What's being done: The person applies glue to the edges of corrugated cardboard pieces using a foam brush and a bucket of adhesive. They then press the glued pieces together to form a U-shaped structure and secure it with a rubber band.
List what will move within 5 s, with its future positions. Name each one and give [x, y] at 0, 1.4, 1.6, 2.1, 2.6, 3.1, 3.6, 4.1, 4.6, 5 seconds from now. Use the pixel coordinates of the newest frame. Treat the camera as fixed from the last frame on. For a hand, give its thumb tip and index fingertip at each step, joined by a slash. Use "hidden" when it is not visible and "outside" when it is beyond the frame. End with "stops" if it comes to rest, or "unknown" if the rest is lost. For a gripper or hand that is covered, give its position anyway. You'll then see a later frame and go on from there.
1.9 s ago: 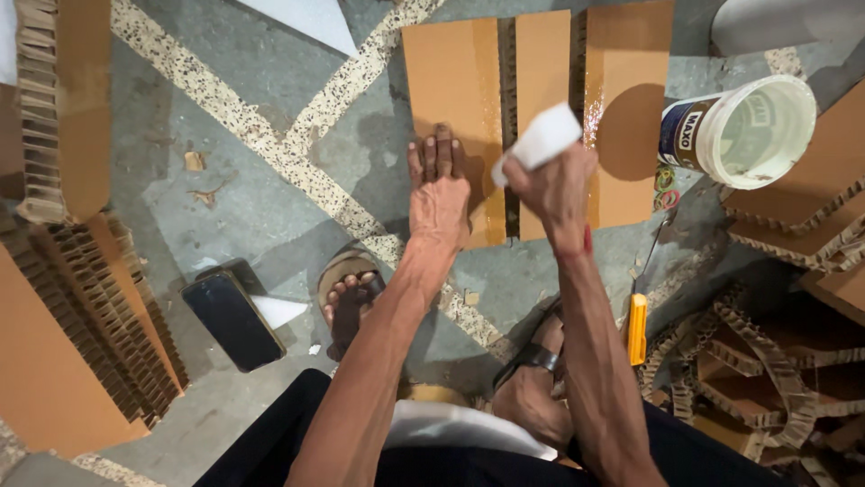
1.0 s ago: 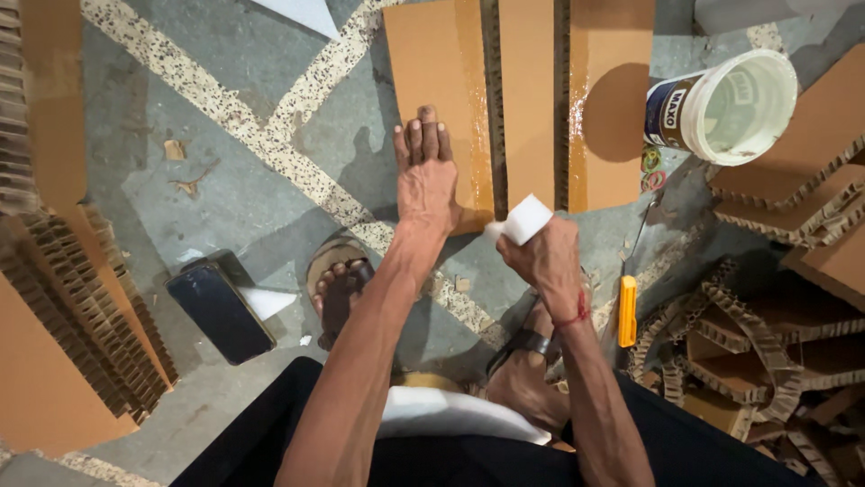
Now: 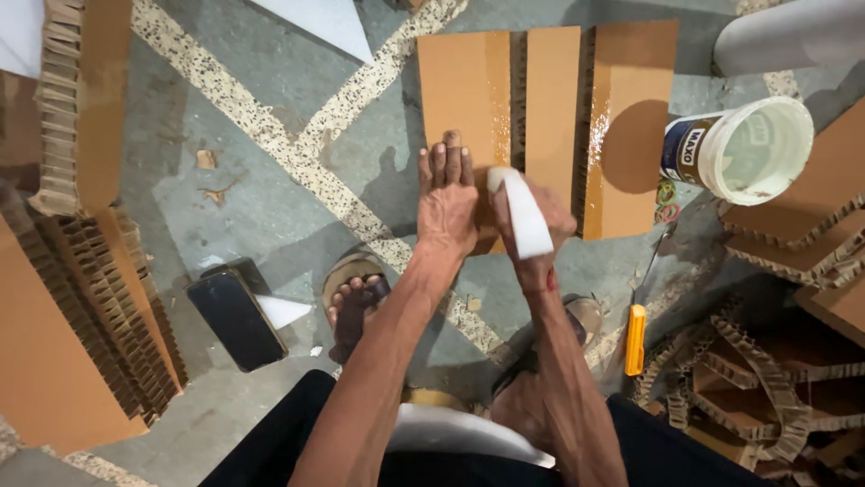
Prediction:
white foam glue applicator: [523, 214] [528, 52] [530, 120] [544, 207] [531, 206] [553, 212] [556, 236] [550, 250] [767, 243] [762, 226]
left hand: [469, 213]/[458, 146] [453, 209]/[456, 139] [456, 220]/[455, 147] [479, 210]/[455, 141] [492, 221]/[457, 139] [457, 213]/[456, 135] [467, 222]/[457, 140] [470, 223]/[454, 141] stops
right hand: [503, 186]/[512, 178] [487, 66]/[510, 66] [488, 138]/[515, 124] [509, 225]/[525, 214] [496, 213]/[519, 204] [515, 214]/[537, 206] [519, 242]/[536, 232] [521, 261]/[540, 244] [771, 249]/[750, 231] [751, 237]/[715, 212]

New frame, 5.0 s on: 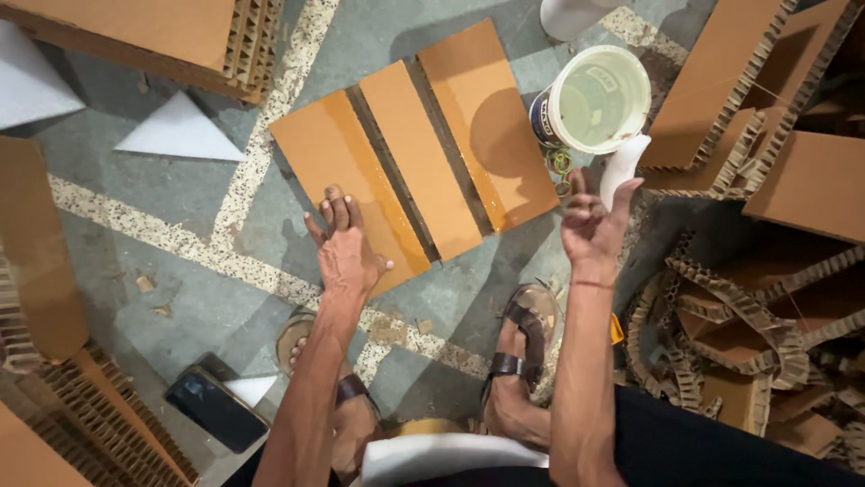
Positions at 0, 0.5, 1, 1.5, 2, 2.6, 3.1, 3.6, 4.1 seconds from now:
three-panel honeycomb cardboard piece: [419, 160] [418, 164] [409, 166] [412, 172] [407, 174] [405, 171] [403, 166] [408, 161] [420, 202]
white foam glue applicator: [622, 172] [606, 184] stops
left hand: [391, 265]/[344, 196] [390, 267]/[345, 198] [390, 266]/[344, 203] [378, 256]/[342, 201] [386, 234]/[329, 228] [384, 212]/[316, 184] [398, 214]/[335, 172] [426, 208]/[353, 166] [406, 248]/[364, 187]
right hand: [626, 183]/[592, 172] [510, 189]/[542, 170] [466, 194]/[494, 127] [460, 193]/[461, 127] [458, 193]/[459, 126] [455, 190]/[458, 122] [450, 190]/[454, 126] [449, 188]/[453, 122] [447, 242]/[476, 183]

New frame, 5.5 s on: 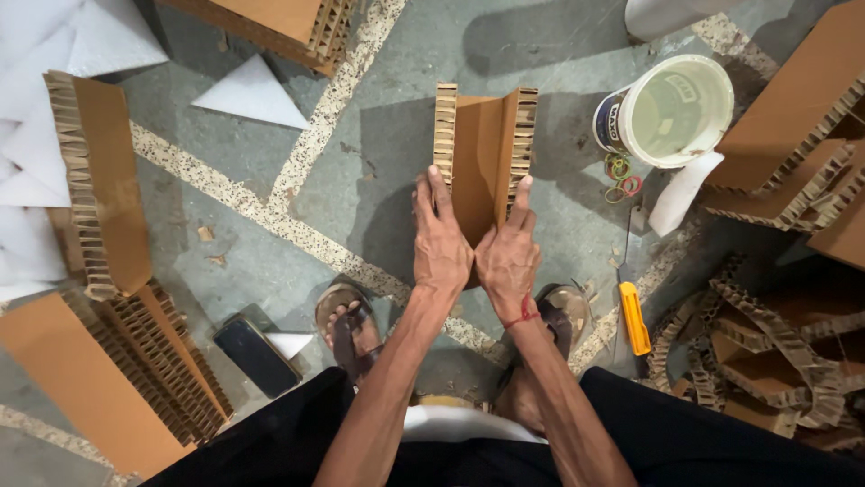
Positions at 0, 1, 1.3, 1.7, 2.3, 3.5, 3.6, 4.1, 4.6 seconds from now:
left hand: [476, 228]/[426, 174] [487, 228]/[426, 172] [485, 227]/[425, 171] [485, 226]/[425, 170] [483, 225]/[425, 170] [429, 198]/[426, 178] [428, 198]/[425, 177] [450, 214]/[432, 175] [443, 208]/[425, 181]

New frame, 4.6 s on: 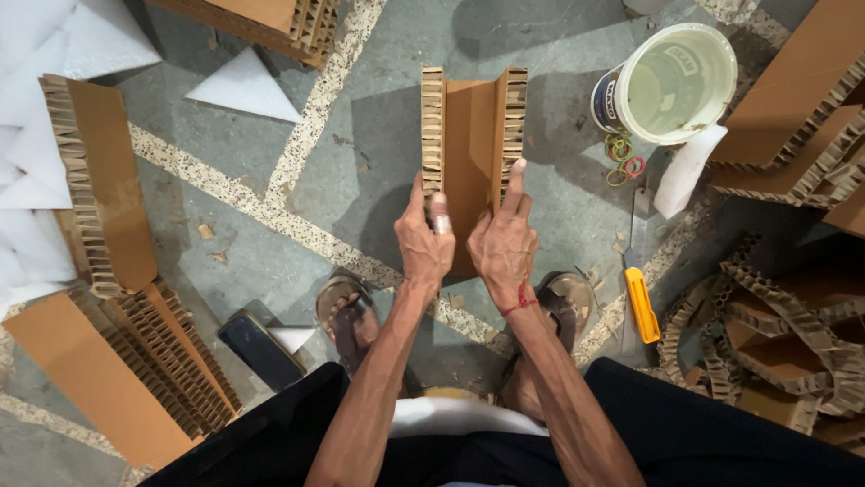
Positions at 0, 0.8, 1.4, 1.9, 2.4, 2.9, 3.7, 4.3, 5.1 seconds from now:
left hand: [438, 200]/[420, 173] [442, 192]/[422, 171] [441, 193]/[421, 172] [441, 192]/[422, 170] [440, 193]/[421, 171] [441, 194]/[422, 171] [492, 188]/[421, 99] [490, 171]/[428, 92] [485, 162]/[425, 90]

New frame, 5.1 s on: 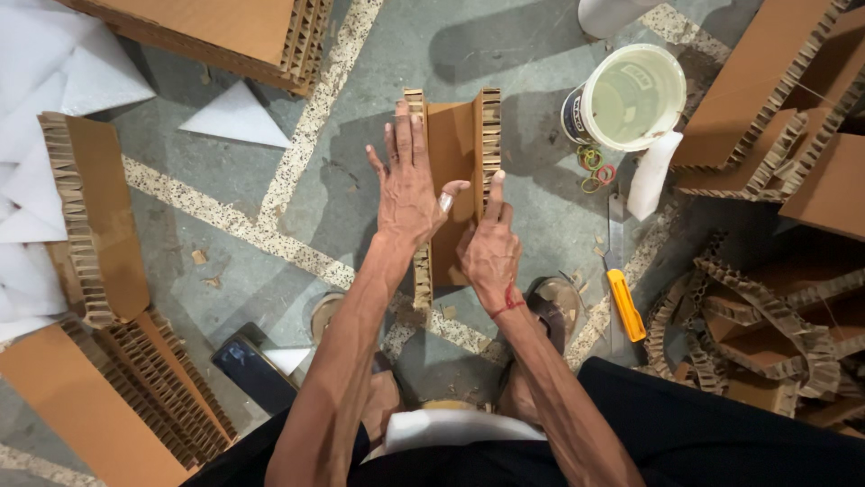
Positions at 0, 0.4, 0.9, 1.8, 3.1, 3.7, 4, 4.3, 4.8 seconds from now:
three-panel honeycomb cardboard piece: [453, 192] [454, 192] [459, 188] [459, 203] [458, 205] [454, 210] [457, 225] [491, 205] [466, 215]
left hand: [470, 181]/[411, 118] [471, 181]/[411, 117] [469, 178]/[413, 118] [476, 186]/[409, 120] [465, 213]/[413, 168] [463, 214]/[411, 169] [473, 226]/[387, 168] [342, 196]/[395, 157] [385, 209]/[394, 198]
right hand: [472, 225]/[506, 175] [473, 226]/[506, 175] [473, 224]/[507, 173] [474, 223]/[506, 174] [469, 219]/[508, 173] [462, 214]/[508, 171] [482, 209]/[522, 173] [473, 225]/[505, 204] [465, 242]/[473, 229]

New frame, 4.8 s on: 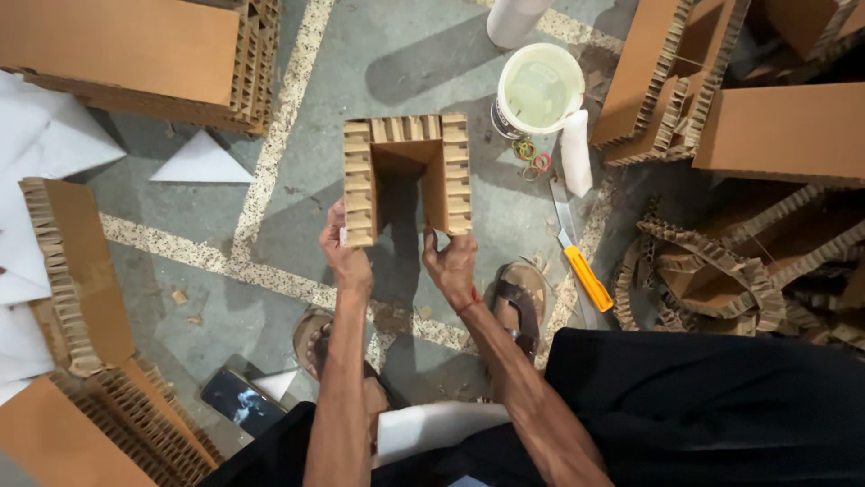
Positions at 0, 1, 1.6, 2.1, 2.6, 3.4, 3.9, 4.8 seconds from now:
three-panel honeycomb cardboard piece: [407, 169] [409, 156] [409, 156] [409, 156] [409, 156] [409, 156] [407, 133] [407, 125]
yellow-green rubber band: hidden [540, 160] [555, 220] [375, 206] [390, 149] [398, 169] [399, 147] [399, 138]
left hand: [351, 211]/[358, 201] [466, 262]/[466, 263] [556, 232]/[550, 212] [271, 231]/[239, 103] [304, 252]/[264, 79] [351, 245]/[327, 108] [349, 221]/[319, 45] [336, 189]/[336, 81]
right hand: [429, 228]/[434, 214] [534, 170]/[533, 166] [564, 212]/[558, 208] [494, 236]/[495, 176] [478, 206]/[487, 51] [465, 231]/[462, 92] [446, 206]/[449, 70] [452, 195]/[441, 74]

